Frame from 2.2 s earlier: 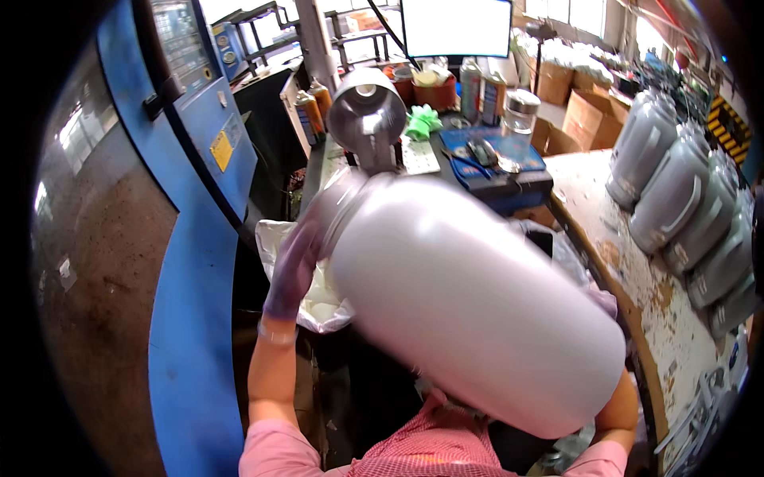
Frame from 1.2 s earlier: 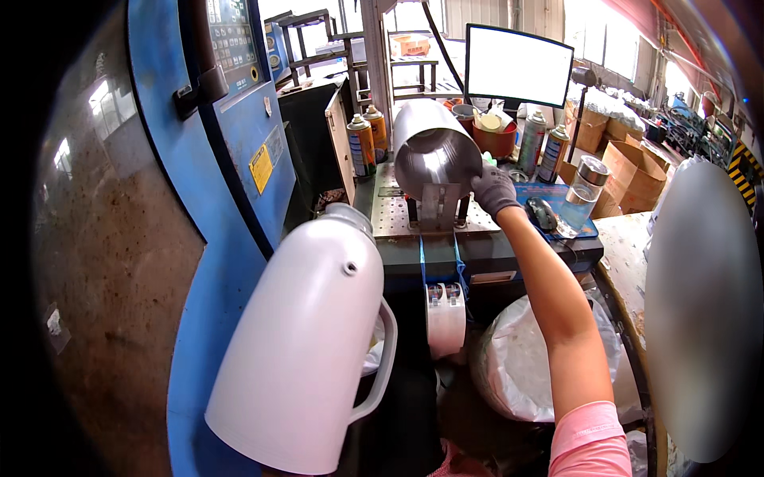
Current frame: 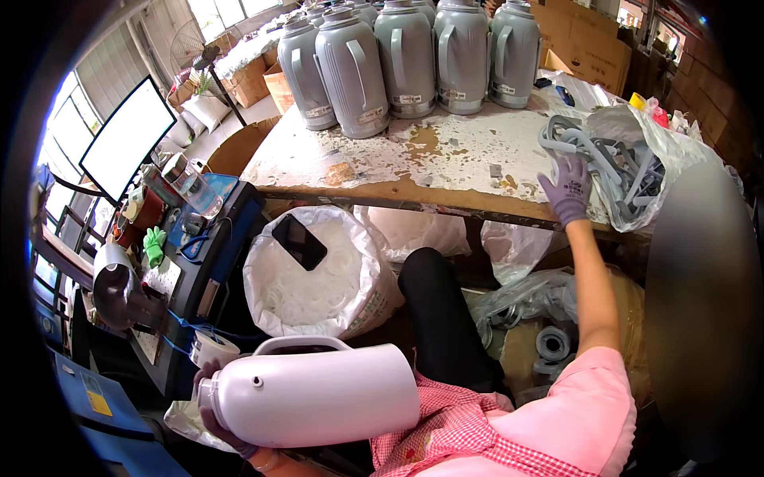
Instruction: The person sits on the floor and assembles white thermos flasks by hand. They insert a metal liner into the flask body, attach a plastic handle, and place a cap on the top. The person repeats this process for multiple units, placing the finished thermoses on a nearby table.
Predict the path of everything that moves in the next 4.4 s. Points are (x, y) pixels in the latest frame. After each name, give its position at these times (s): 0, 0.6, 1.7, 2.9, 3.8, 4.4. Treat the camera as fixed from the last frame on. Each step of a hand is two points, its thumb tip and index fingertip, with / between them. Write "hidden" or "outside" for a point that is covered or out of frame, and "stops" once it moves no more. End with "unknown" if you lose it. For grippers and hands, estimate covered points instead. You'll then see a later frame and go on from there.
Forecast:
white thermos flask body: (313, 396) (344, 378) (308, 426) (410, 412) (359, 369) (339, 380)
U-shaped plastic carry handle: (561, 134) (451, 109) (285, 339) (334, 336) (283, 470) (249, 462)
left hand: (209, 409)/(207, 369) (332, 397)/(261, 366) (390, 465)/(314, 468) (366, 404)/(370, 389) (299, 449)/(257, 412) (241, 449)/(242, 424)
right hand: (547, 176)/(557, 157) (478, 167)/(473, 155) (334, 336)/(339, 352) (421, 316)/(421, 341) (430, 367)/(423, 340) (482, 338)/(487, 339)

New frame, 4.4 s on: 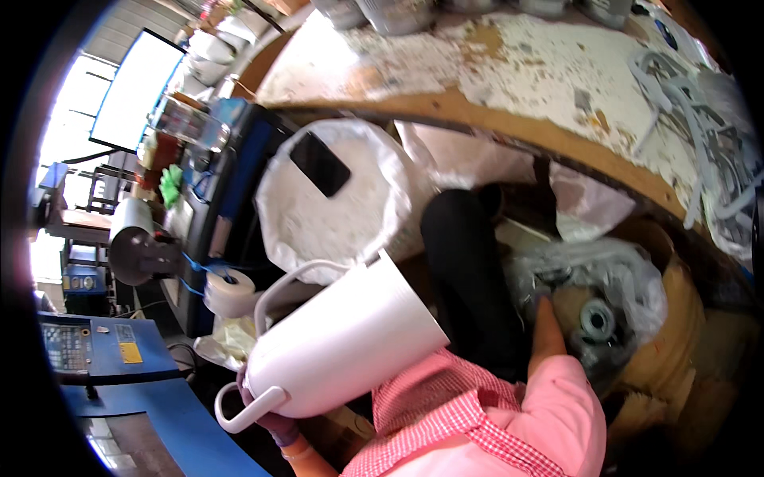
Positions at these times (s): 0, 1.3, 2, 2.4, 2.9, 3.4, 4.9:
white thermos flask body: (340, 340) (345, 344) (316, 319) (254, 446) (308, 407) (328, 36) outside
U-shaped plastic carry handle: (239, 414) (264, 360) (221, 374) (156, 419) (188, 413) outside hidden
shiny metal liner with base cap: hidden (482, 293) (521, 237) outside (338, 295) (363, 178) hidden
left hand: (239, 393)/(245, 364) (280, 358)/(282, 337) (262, 362)/(217, 332) (238, 461)/(182, 401) (224, 423)/(192, 426) (346, 347)/(307, 283) (294, 288)/(313, 255)
right hand: (529, 282)/(534, 285) (473, 371)/(494, 295) (493, 344)/(472, 271) (422, 293)/(421, 264) (433, 358)/(423, 324) outside (356, 53)/(360, 37)

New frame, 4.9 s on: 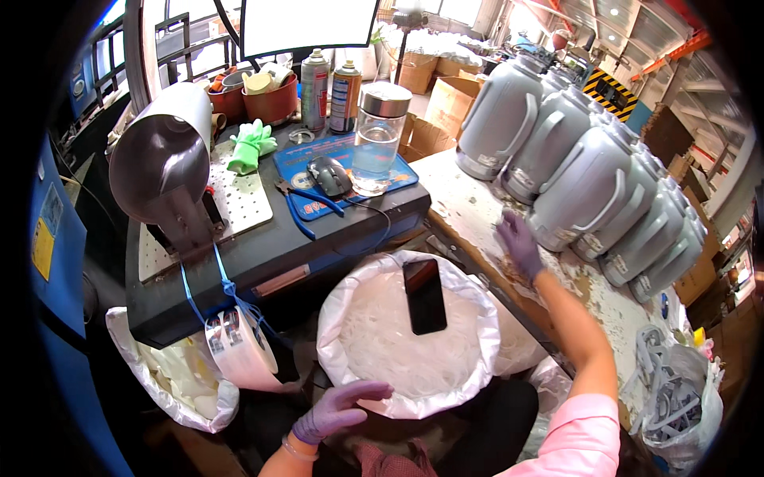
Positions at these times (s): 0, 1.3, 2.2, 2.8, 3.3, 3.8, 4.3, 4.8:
left hand: (367, 416)/(384, 386) (280, 432)/(275, 428) (280, 428)/(270, 420) (239, 388)/(243, 398) (283, 420)/(279, 415) (279, 414)/(269, 408) (267, 397)/(263, 397) (281, 411)/(276, 406)
right hand: (499, 227)/(504, 214) (528, 346)/(532, 327) (513, 367)/(508, 354) (501, 375)/(496, 363) (498, 368)/(493, 356) (501, 365)/(497, 353) (507, 364)/(502, 350) (500, 363)/(496, 351)

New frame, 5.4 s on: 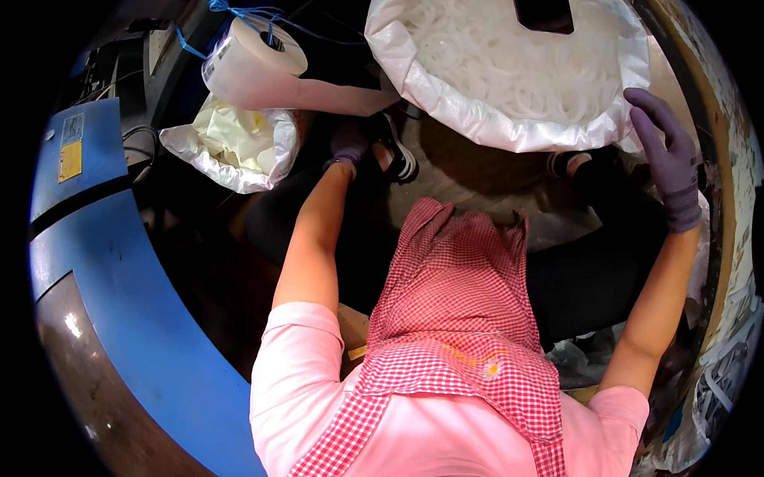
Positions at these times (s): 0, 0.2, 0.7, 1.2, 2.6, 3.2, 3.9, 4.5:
white thermos flask body: hidden hidden (351, 325) (351, 325) (296, 315) (407, 289) (518, 345) (317, 349)
left hand: (365, 130)/(361, 127) (376, 121)/(375, 112) (373, 151)/(369, 143) (361, 131)/(362, 116) (310, 301)/(248, 310) (176, 238)/(251, 147) (558, 404)/(650, 305) (295, 375)/(230, 219)
right hand: (637, 114)/(630, 93) (639, 114)/(633, 95) (644, 115)/(638, 95) (648, 120)/(640, 96) (453, 256)/(421, 226) (564, 317)/(564, 307) (559, 396)/(578, 373) unknown

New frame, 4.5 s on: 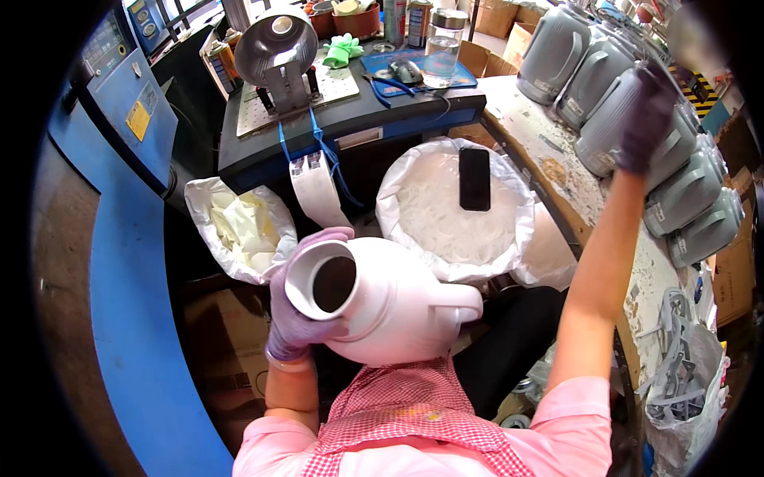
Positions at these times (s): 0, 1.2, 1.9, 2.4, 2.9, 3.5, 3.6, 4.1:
white thermos flask body: (380, 301) (390, 315) (390, 333) (429, 252) (401, 276) (402, 272) (399, 273) (402, 265)
roll of sticker labels: (313, 185) (313, 185) (313, 185) (313, 185) (312, 193) (315, 201) (315, 204) (313, 191)
left hand: (353, 328)/(343, 245) (436, 331)/(412, 285) (420, 348)/(372, 304) (381, 353)/(325, 303) (397, 348)/(355, 312) (397, 349)/(357, 311) (396, 348)/(356, 311) (391, 349)/(348, 310)
right hand: (648, 80)/(655, 69) (427, 331)/(413, 323) (484, 386)/(467, 340) (531, 198)/(515, 186) (325, 192)/(317, 175) (308, 189)/(303, 178) (310, 188)/(308, 180) (460, 213)/(458, 216)

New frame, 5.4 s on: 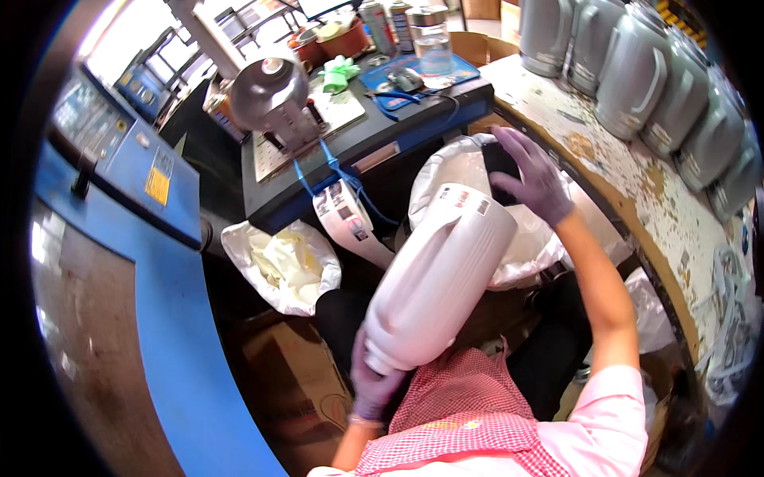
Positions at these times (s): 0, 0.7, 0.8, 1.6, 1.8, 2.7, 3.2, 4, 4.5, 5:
white thermos flask body: (270, 93) (276, 76) (267, 76) (254, 283) (389, 278) (472, 348) (490, 363) (511, 357) (535, 372) (503, 409)
white thermos flask body: (439, 277) (376, 23) (370, 21) (278, 82) stops
U-shaped plastic carry handle: hidden hidden hidden hidden hidden hidden hidden (703, 212) (701, 208) (479, 280)
bunch of gray plastic handles: (728, 310) hidden hidden hidden hidden (728, 306) (713, 264) (723, 274) stops
left hand: (406, 364)/(365, 326) (247, 100)/(246, 98) (239, 103)/(241, 100) (333, 389)/(328, 341) (303, 380)/(294, 296) (367, 362)/(344, 276) (410, 377)/(390, 299) (448, 373)/(434, 312) (472, 423)/(461, 394) (473, 458)/(467, 456)
right hand: (500, 177)/(499, 140) (457, 43)/(451, 66) (442, 36)/(436, 60) (333, 154)/(332, 122) (436, 278)/(424, 214) (692, 303)/(694, 309) (701, 325)/(714, 299) (688, 225)/(691, 221) (661, 288)/(655, 290) (508, 319)/(494, 310)

